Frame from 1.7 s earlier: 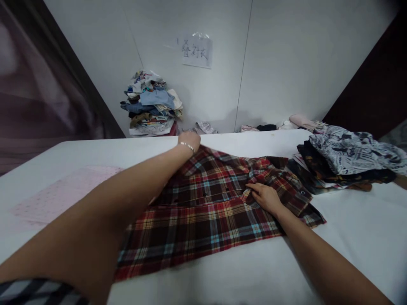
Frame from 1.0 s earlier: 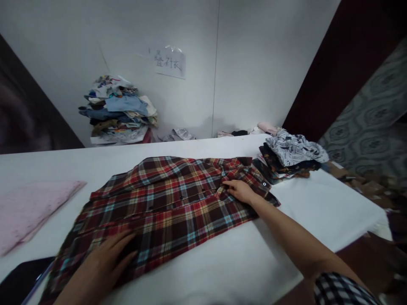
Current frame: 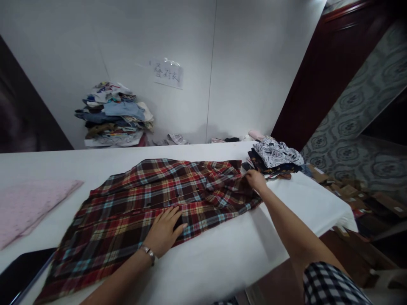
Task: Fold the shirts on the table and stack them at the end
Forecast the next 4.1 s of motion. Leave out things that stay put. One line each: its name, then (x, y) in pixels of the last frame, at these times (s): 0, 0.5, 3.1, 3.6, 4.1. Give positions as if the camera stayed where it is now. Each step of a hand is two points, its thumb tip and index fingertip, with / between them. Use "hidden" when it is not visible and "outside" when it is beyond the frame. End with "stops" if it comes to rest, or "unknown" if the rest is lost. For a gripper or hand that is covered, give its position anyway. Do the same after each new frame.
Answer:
red and brown plaid shirt: (162, 208) (165, 209) (174, 205) (174, 203) (181, 204)
left hand: (184, 224)/(184, 213) (183, 219)/(182, 209) (119, 237)/(121, 220) (127, 228)/(122, 214) (126, 238)/(131, 228)
right hand: (249, 174)/(246, 174) (252, 143)/(245, 140) (258, 203)/(248, 196) (230, 198)/(229, 195) (233, 202)/(229, 197)

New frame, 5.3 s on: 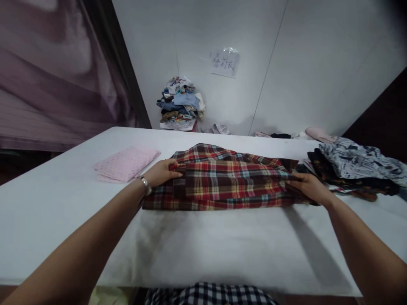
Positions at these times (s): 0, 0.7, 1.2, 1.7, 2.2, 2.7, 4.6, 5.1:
red and brown plaid shirt: (226, 180) (227, 180) (228, 182) (227, 181) (228, 178) (221, 195) (213, 201) (217, 195)
left hand: (182, 176)/(180, 172) (177, 187)/(167, 176) (194, 189)/(195, 188) (190, 208)/(191, 192) (180, 196)/(188, 193) (187, 216)/(189, 207) (181, 167)/(183, 169) (184, 151)/(185, 151)
right hand: (285, 181)/(285, 184) (294, 192)/(296, 186) unknown

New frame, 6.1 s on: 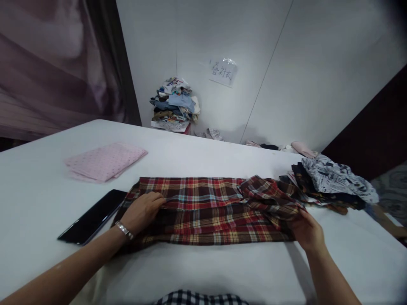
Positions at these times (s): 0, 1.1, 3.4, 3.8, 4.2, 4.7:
red and brown plaid shirt: (210, 210) (216, 214) (202, 211) (204, 210) (220, 210) (221, 209)
left hand: (157, 205)/(166, 205) (226, 192)/(236, 191) unknown
right hand: (299, 210)/(294, 204) (271, 220)/(261, 204) (275, 182)/(270, 178) (241, 189)/(239, 179) (229, 209)/(227, 196) (228, 213)/(226, 201)

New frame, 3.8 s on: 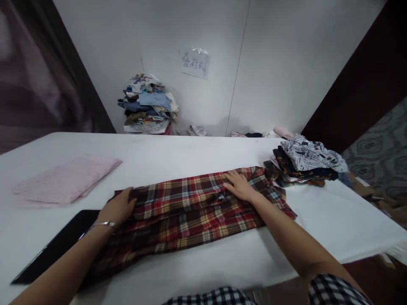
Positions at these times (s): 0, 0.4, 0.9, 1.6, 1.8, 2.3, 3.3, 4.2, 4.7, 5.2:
red and brown plaid shirt: (191, 212) (207, 208) (209, 207) (208, 210) (200, 210) (205, 211) (206, 211) (188, 213) (188, 216) (193, 212)
left hand: (136, 196)/(133, 190) (131, 201)/(122, 197) (140, 199)/(133, 198) (126, 213)/(126, 199) (121, 207)/(121, 194) (156, 189)/(157, 179) (161, 195)/(151, 181) unknown
right hand: (226, 184)/(225, 174) (217, 206)/(214, 193) (217, 210)/(214, 198) (214, 219)/(208, 204) (213, 222)/(207, 206) (223, 206)/(216, 198) (220, 212)/(215, 199) (250, 189)/(253, 190) (237, 181)/(237, 174) (170, 233)/(176, 208)

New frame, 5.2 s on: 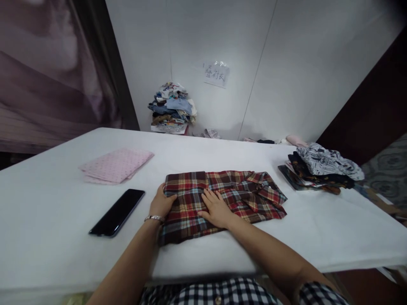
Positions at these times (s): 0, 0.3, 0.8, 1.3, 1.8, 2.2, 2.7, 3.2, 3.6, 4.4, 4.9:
red and brown plaid shirt: (215, 201) (215, 202) (245, 195) (242, 196) (242, 195) (240, 197) (237, 201) (240, 197) (244, 164) (223, 204) (224, 204)
left hand: (176, 194)/(166, 183) (176, 193)/(159, 186) (229, 181)/(220, 166) (226, 207)/(227, 196) (232, 199)/(231, 188) (232, 200)/(231, 190) (239, 177)/(237, 166) (242, 177)/(241, 166) (233, 142)/(229, 132) (199, 196)/(192, 188) (201, 203)/(202, 193)
right hand: (198, 213)/(201, 196) (201, 207)/(201, 189) (252, 182)/(235, 181) (250, 196)/(246, 184) (250, 205)/(248, 189) (255, 213)/(255, 198) (270, 218)/(264, 218) (257, 206)/(253, 210) (268, 174)/(266, 171) (253, 204)/(251, 193) (252, 208)/(249, 200)

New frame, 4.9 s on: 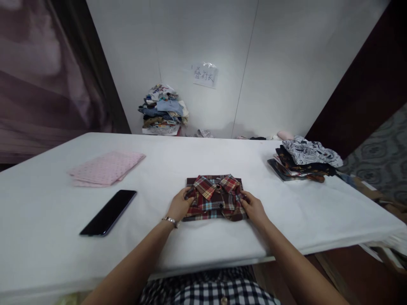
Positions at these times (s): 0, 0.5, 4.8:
red and brown plaid shirt: (215, 198) (215, 200) (312, 147)
left hand: (193, 198)/(194, 189) (210, 189)/(205, 178) (196, 232)/(203, 221)
right hand: (242, 200)/(239, 193) (221, 188)/(221, 177) (279, 166)/(275, 163)

